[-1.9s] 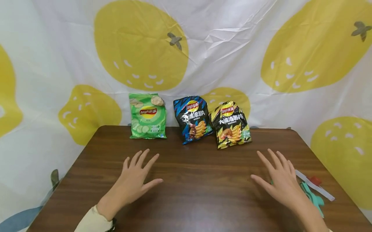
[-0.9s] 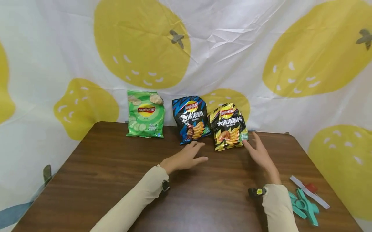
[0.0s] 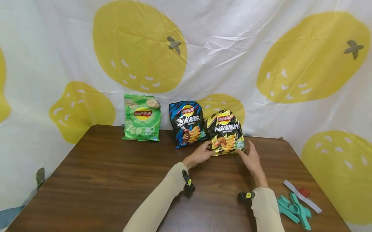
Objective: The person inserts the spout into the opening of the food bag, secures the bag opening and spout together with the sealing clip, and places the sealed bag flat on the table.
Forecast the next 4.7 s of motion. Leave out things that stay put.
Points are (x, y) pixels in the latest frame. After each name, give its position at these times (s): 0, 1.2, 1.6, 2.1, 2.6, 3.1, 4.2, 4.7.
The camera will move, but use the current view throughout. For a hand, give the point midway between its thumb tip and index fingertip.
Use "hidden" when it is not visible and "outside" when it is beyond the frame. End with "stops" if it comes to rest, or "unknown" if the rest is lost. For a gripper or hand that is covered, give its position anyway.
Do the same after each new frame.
yellow and black chip bag: (225, 133) (226, 140) (221, 146) (210, 158) (197, 173) (193, 178) (192, 180) (191, 181)
teal sealing clip: (287, 211) (287, 211) (287, 211) (287, 211) (287, 211) hidden (272, 206) (249, 193)
teal spout with cap: (285, 202) (285, 202) (285, 202) (285, 202) (285, 202) hidden (278, 200) (259, 193)
left hand: (215, 144) (214, 148) (208, 153) (196, 167) (182, 182) (178, 188) (175, 190) (172, 184)
right hand: (242, 142) (237, 156) (233, 161) (224, 173) (212, 188) (247, 178) (265, 196) (247, 190)

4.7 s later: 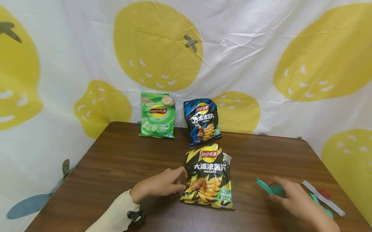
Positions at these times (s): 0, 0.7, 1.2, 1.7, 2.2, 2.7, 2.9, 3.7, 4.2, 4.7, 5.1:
yellow and black chip bag: (208, 176) (206, 171) (206, 171) (206, 171) (206, 171) (206, 171) (206, 171) (209, 166) (207, 166) (208, 165) (208, 157)
teal sealing clip: (269, 189) (213, 211) (210, 198) (215, 197) (220, 206) (218, 214) (219, 213) (217, 204) stops
teal spout with cap: (277, 191) (221, 206) (218, 195) (222, 190) (223, 191) (226, 188) (225, 185) (228, 152) (230, 148) (230, 143) (230, 143)
left hand: (188, 179) (205, 204) (202, 190) (206, 191) (208, 208) (203, 214) (204, 210) (208, 164) (201, 138) (205, 136) (206, 135)
right hand: (264, 188) (214, 207) (211, 196) (217, 182) (222, 179) (224, 176) (223, 172) (228, 144) (231, 141) (232, 138) (229, 141)

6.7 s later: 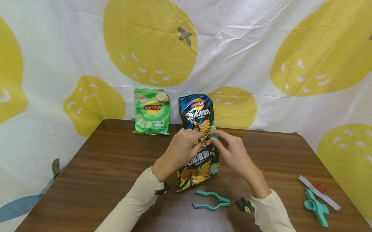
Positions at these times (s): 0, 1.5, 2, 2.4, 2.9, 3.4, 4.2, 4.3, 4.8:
yellow and black chip bag: (198, 165) (195, 162) (195, 162) (195, 164) (193, 164) (195, 160) (193, 170) (193, 171) (190, 172)
teal spout with cap: (213, 137) (214, 139) (214, 141) (211, 139) (208, 137) (208, 138) (206, 140) (204, 140) (201, 142)
left hand: (205, 138) (201, 130) (201, 132) (203, 132) (199, 129) (196, 125) (203, 141) stops
right hand: (210, 135) (210, 134) (214, 134) (208, 138) (204, 135) (204, 134) (202, 134) (203, 134) (210, 145)

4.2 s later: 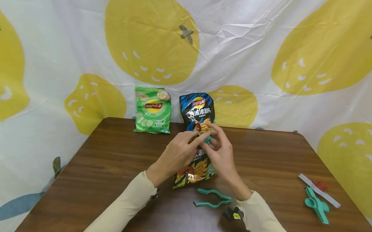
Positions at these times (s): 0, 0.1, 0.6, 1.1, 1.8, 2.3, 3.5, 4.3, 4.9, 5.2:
yellow and black chip bag: (195, 168) (195, 168) (192, 170) (192, 170) (192, 170) (191, 170) (194, 179) (198, 180) (198, 173) (200, 172)
teal sealing clip: (214, 198) (214, 198) (214, 198) (213, 199) (211, 196) (218, 174) (208, 152) (210, 153) (206, 145) (209, 144)
teal spout with cap: (207, 139) (205, 138) (202, 140) (202, 140) (202, 141) (201, 140) (206, 145) (208, 146) (212, 142) (215, 141)
left hand: (204, 139) (204, 140) (202, 140) (202, 141) (202, 141) (201, 141) (206, 147) (208, 147) (200, 144) (200, 142)
right hand: (204, 132) (205, 132) (211, 143) (217, 197) (216, 201) (223, 180) (208, 144) (208, 144) (213, 141) (216, 139)

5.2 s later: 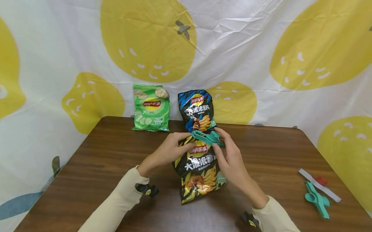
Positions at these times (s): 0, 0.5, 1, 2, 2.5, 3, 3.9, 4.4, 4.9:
yellow and black chip bag: (199, 168) (198, 165) (194, 164) (194, 166) (194, 166) (191, 169) (192, 174) stops
teal sealing clip: (208, 139) (210, 137) (224, 151) (221, 143) stops
teal spout with cap: (214, 137) (216, 138) (230, 156) (236, 159) (236, 168) (213, 149) (214, 149) (211, 149) (212, 152)
left hand: (199, 139) (198, 139) (193, 138) (194, 139) (194, 140) (191, 147) (200, 152) (205, 149) (202, 149)
right hand: (215, 135) (216, 137) (231, 150) (238, 162) (238, 167) (216, 154) (213, 150) (210, 147) (206, 149)

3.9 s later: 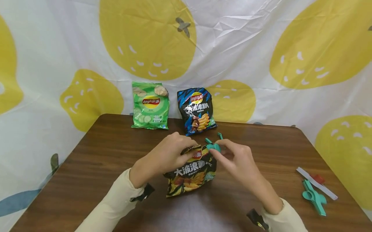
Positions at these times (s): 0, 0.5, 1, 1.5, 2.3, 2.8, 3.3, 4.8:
yellow and black chip bag: (191, 171) (193, 172) (190, 173) (191, 174) (201, 173) (200, 175) stops
teal sealing clip: (221, 137) (221, 137) (221, 137) (221, 137) (221, 137) (221, 137) (221, 137) (225, 149)
teal spout with cap: (213, 147) (211, 147) (211, 150) (208, 150) (211, 144) (208, 147) (206, 148) (204, 146)
left hand: (199, 150) (204, 147) (201, 146) (201, 138) (210, 143) (209, 147) (209, 147) (205, 145)
right hand: (213, 148) (209, 144) (205, 146) (204, 147) (211, 144) (210, 144) (208, 147) (229, 156)

